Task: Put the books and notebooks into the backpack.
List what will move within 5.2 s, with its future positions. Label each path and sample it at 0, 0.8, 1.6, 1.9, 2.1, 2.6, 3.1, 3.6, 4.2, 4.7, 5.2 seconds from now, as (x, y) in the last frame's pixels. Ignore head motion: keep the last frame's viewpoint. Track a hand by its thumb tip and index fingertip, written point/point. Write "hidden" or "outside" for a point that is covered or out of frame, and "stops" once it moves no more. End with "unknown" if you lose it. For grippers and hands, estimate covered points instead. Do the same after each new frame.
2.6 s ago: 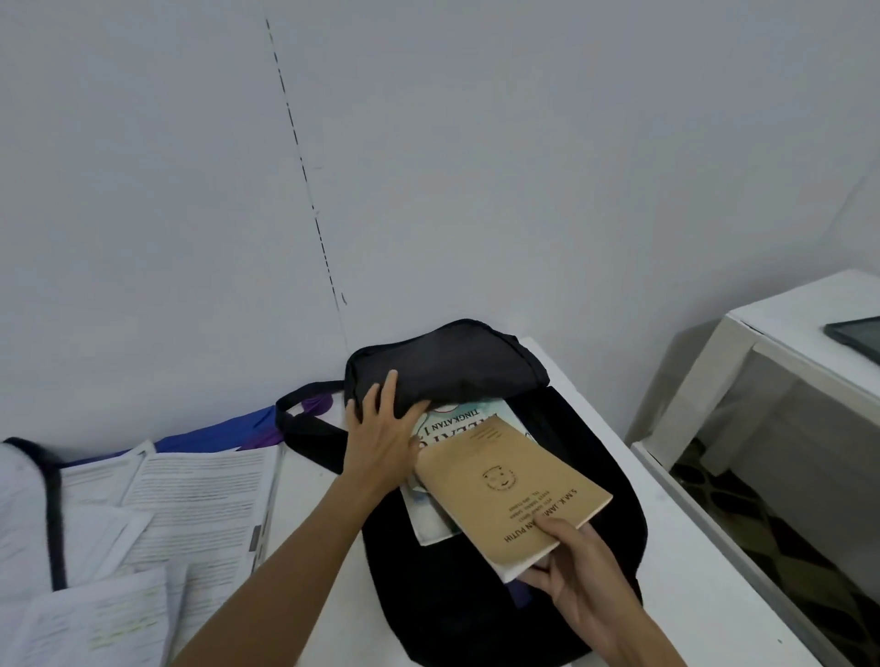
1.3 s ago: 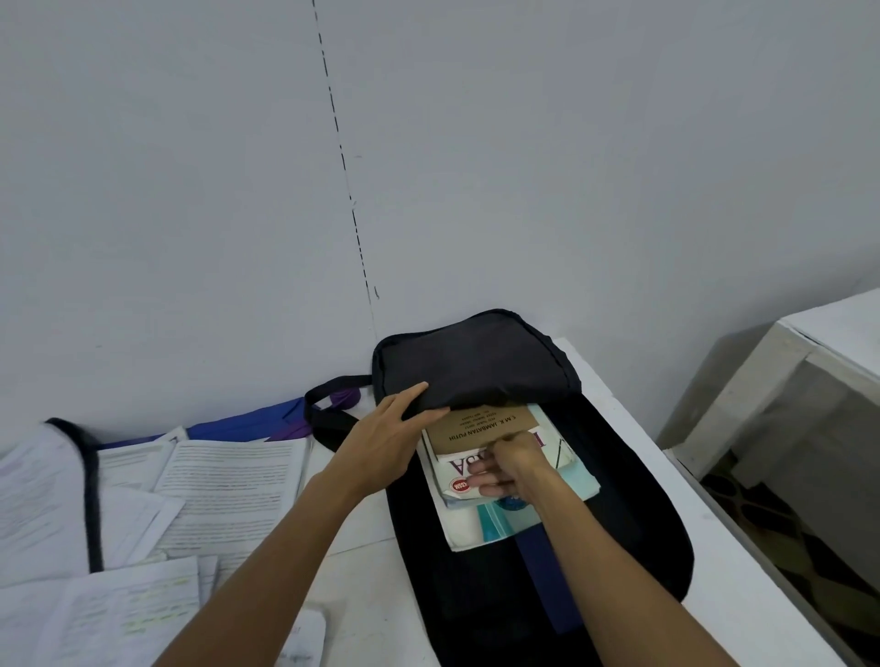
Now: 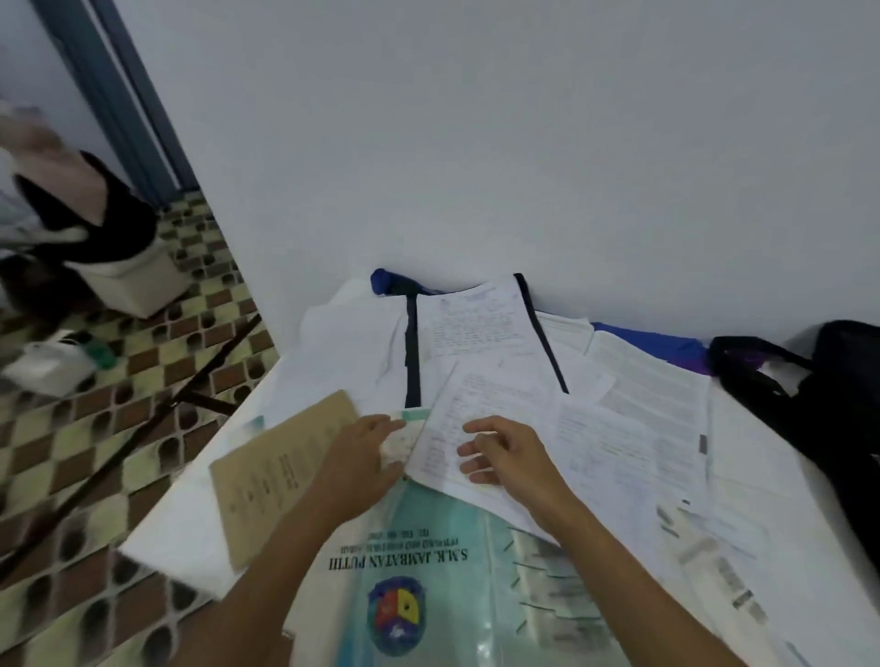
brown exercise book: (279, 474) (275, 468) (394, 405) (426, 352) (469, 353) (555, 393) (632, 406) outside outside outside outside
black backpack: (832, 413) (832, 413) (832, 413) (832, 413) (832, 413) (832, 413) (832, 413) (832, 413) outside outside outside
left hand: (402, 460)/(400, 420) (358, 494)/(347, 438) (344, 431)/(352, 415) (419, 337)/(420, 316) (453, 301)/(427, 246) (515, 381)/(522, 364) (561, 400)/(567, 382) (823, 441)/(827, 426) outside outside outside
right hand: (483, 439)/(464, 433) (351, 448)/(358, 450) (464, 393)/(453, 375) (465, 379)/(459, 364) (524, 364)/(507, 370) (601, 397)/(598, 367) (685, 437)/(682, 403) outside outside outside outside

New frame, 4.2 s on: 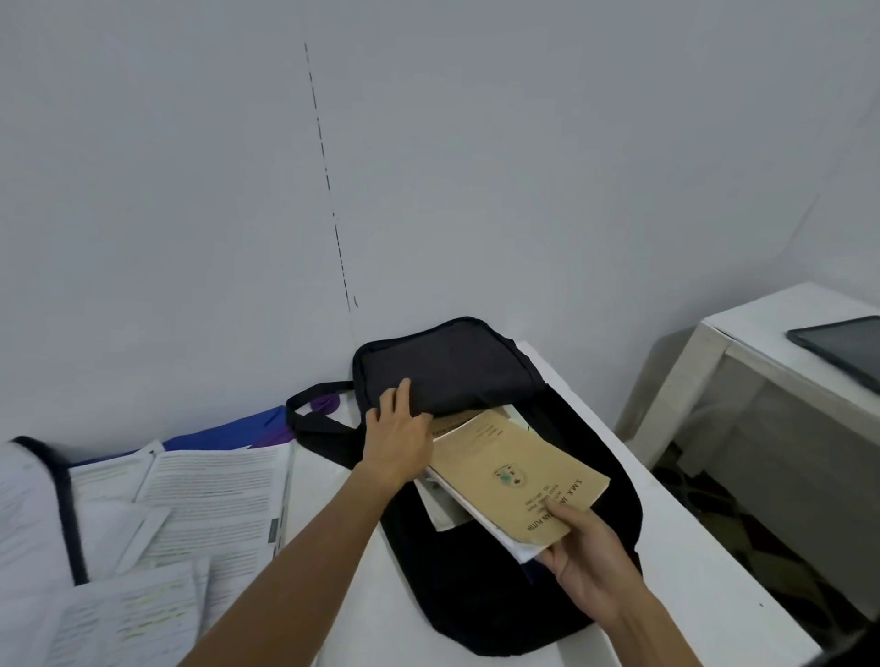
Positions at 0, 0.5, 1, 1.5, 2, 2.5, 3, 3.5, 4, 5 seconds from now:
brown exercise book: (512, 479) (469, 413) (457, 411) (455, 426) stops
brown exercise book: (89, 626) (89, 626) (89, 626) (89, 626) (89, 626) outside outside outside outside (140, 594)
left hand: (430, 429)/(428, 419) (394, 415)/(413, 374) (391, 417)/(411, 377) (348, 471)/(366, 434) outside/(102, 618) outside outside outside outside outside
right hand: (541, 504)/(529, 480) (477, 421)/(464, 418) (464, 439)/(458, 443) (459, 439)/(453, 451) (217, 591)/(205, 601) (166, 647)/(185, 621) (159, 661)/(155, 637) outside/(145, 633) outside/(111, 656) (80, 666)/(103, 609)

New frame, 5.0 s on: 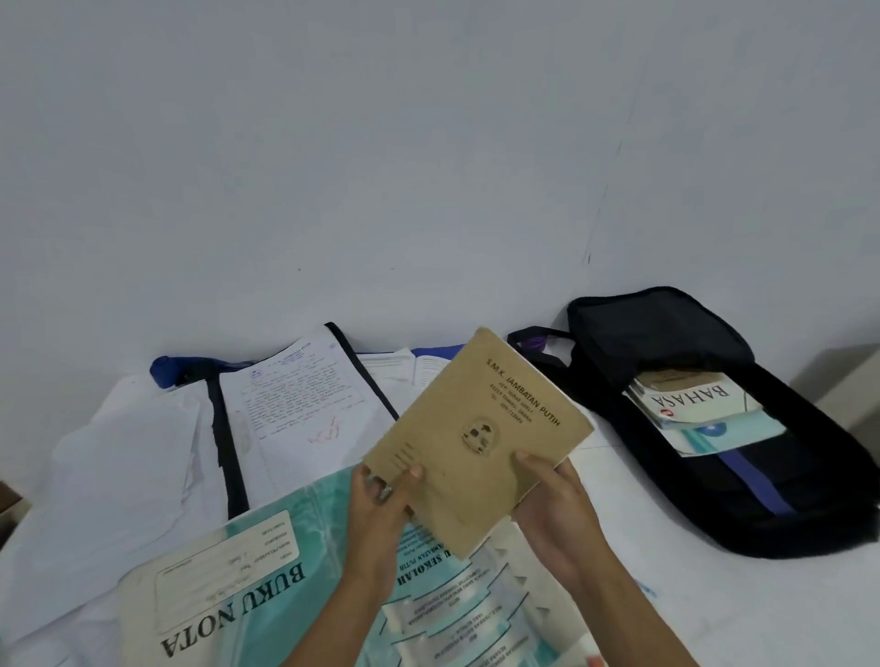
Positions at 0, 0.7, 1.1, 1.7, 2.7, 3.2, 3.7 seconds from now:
brown exercise book: (477, 440) (621, 475) (754, 440) (684, 371) (677, 375) stops
teal Buku Nota notebook: (337, 591) (337, 591) (337, 591) (337, 591) (337, 591) (337, 591) (353, 638)
left hand: (422, 474)/(402, 454) (584, 413)/(570, 387) (666, 374)/(663, 366) (629, 345)/(649, 315) (609, 393)/(617, 373) (441, 490)/(438, 471) (359, 539)/(340, 503)
right hand: (510, 461)/(503, 432) (701, 489)/(671, 469) (813, 464)/(796, 443) (707, 392)/(693, 388) (687, 389)/(679, 393) (539, 485)/(530, 485) (474, 507)/(479, 519)

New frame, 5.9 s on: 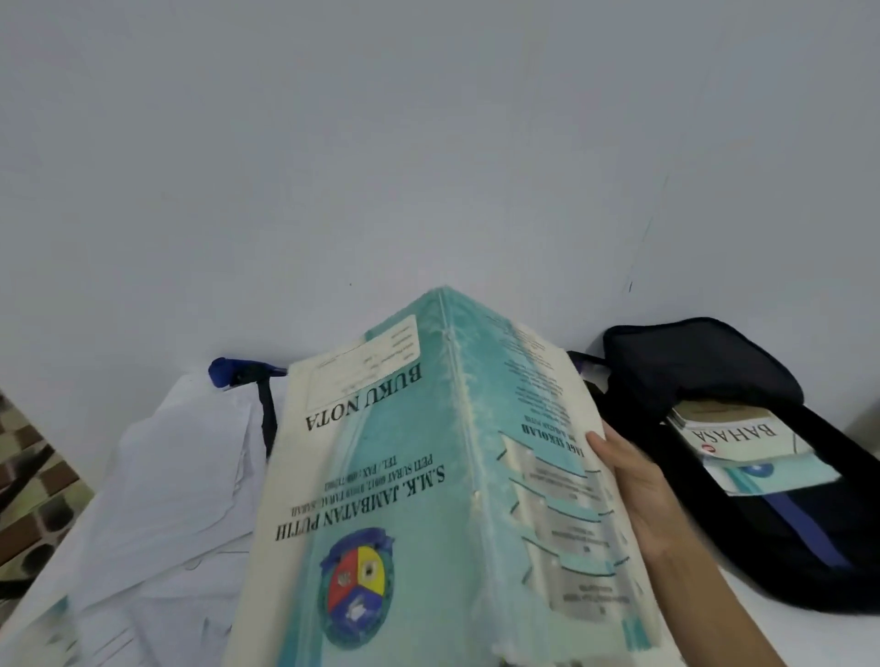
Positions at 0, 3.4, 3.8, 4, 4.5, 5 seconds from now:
teal Buku Nota notebook: hidden hidden hidden hidden (494, 417) (511, 443)

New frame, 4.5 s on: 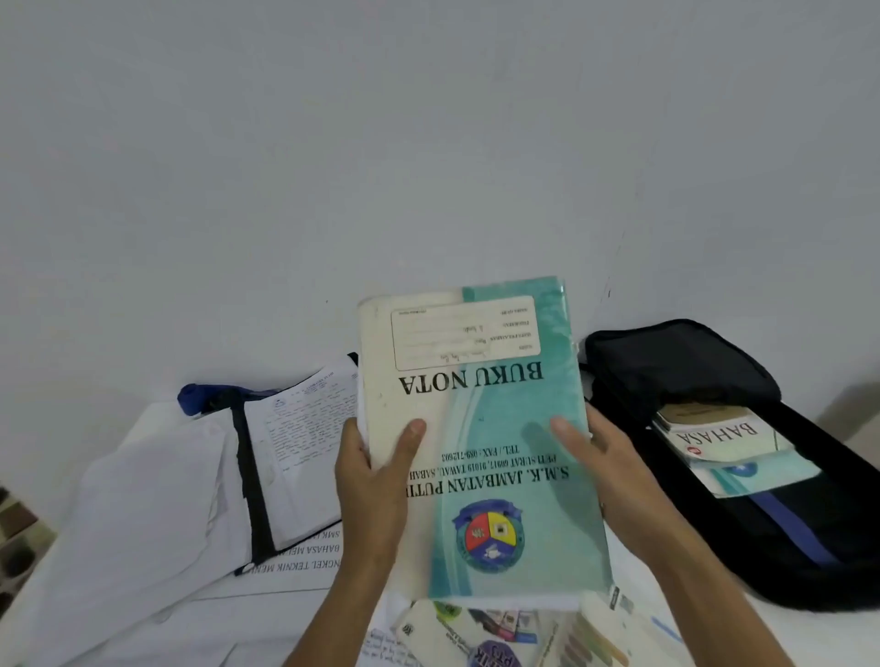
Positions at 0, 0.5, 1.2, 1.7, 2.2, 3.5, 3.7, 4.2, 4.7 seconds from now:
teal Buku Nota notebook: (481, 443) (497, 466) (495, 448) (526, 466) (657, 444) outside outside (834, 496) (745, 443)
white Bahasa textbook: (719, 436) (719, 436) (719, 436) (719, 436) (719, 436) (719, 436) (722, 427) (734, 392) (739, 390)
left hand: (419, 426)/(398, 411) (442, 478)/(424, 449) (437, 474)/(425, 442) (471, 446)/(466, 423) (616, 447)/(576, 414) (688, 467)/(722, 449) (688, 461)/(702, 446) (706, 402)/(720, 397) (708, 400)/(724, 396)
right hand: (564, 411)/(536, 400) (539, 467)/(547, 444) (527, 483)/(528, 463) (591, 460)/(579, 443) (708, 506)/(684, 475) outside unknown

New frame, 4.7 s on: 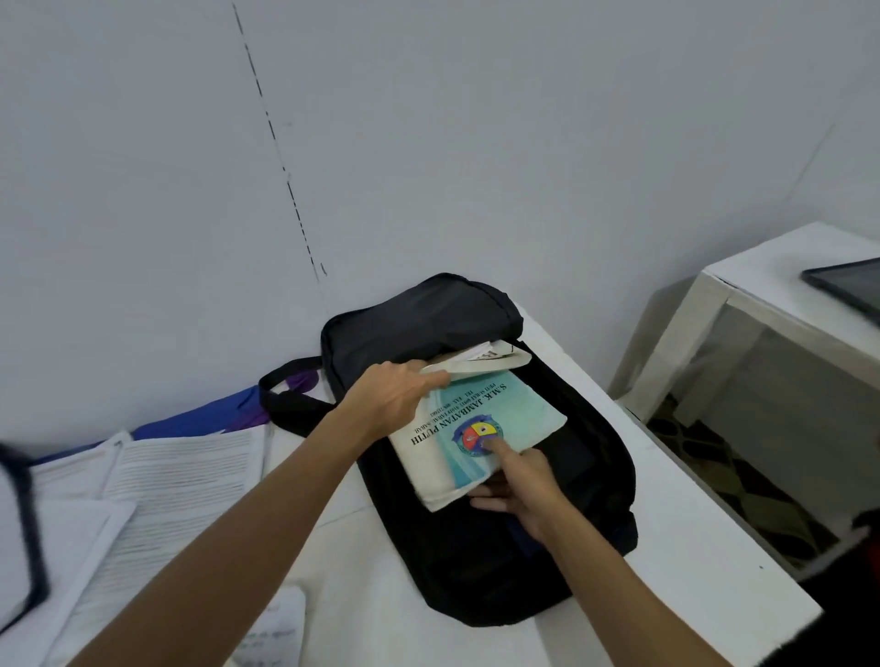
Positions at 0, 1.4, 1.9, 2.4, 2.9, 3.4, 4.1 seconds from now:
teal Buku Nota notebook: (470, 429) (482, 437) (448, 465) stops
white Matematik book: outside outside outside outside outside outside (347, 548)
white Bahasa textbook: (474, 360) (457, 404) (431, 427) stops
left hand: (425, 389)/(445, 378) (461, 477)/(452, 418) (294, 550)/(306, 516) outside outside outside (268, 544)/(224, 505)
right hand: (484, 446)/(479, 453) (496, 457)/(491, 468) (462, 497)/(468, 484) outside/(223, 666) outside outside (338, 606)/(355, 531)

